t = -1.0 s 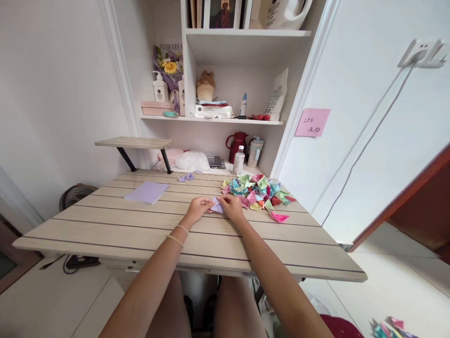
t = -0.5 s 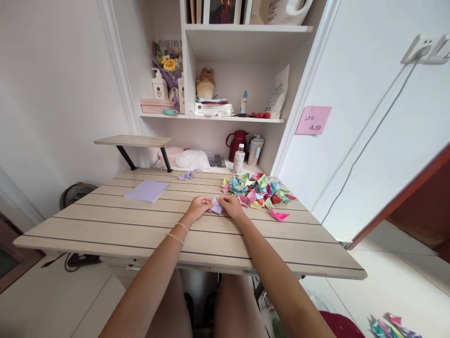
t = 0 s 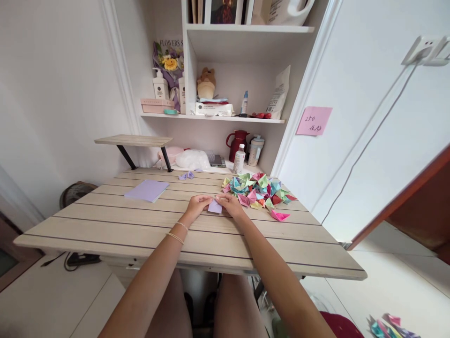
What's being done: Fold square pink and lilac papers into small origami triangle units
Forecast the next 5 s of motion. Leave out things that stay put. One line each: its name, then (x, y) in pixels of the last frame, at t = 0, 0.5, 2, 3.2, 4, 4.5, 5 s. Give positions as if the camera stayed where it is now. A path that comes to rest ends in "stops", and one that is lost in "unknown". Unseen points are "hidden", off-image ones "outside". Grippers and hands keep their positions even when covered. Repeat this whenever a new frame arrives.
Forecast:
folded lilac paper: (214, 207) (215, 204) (214, 196) (215, 199) stops

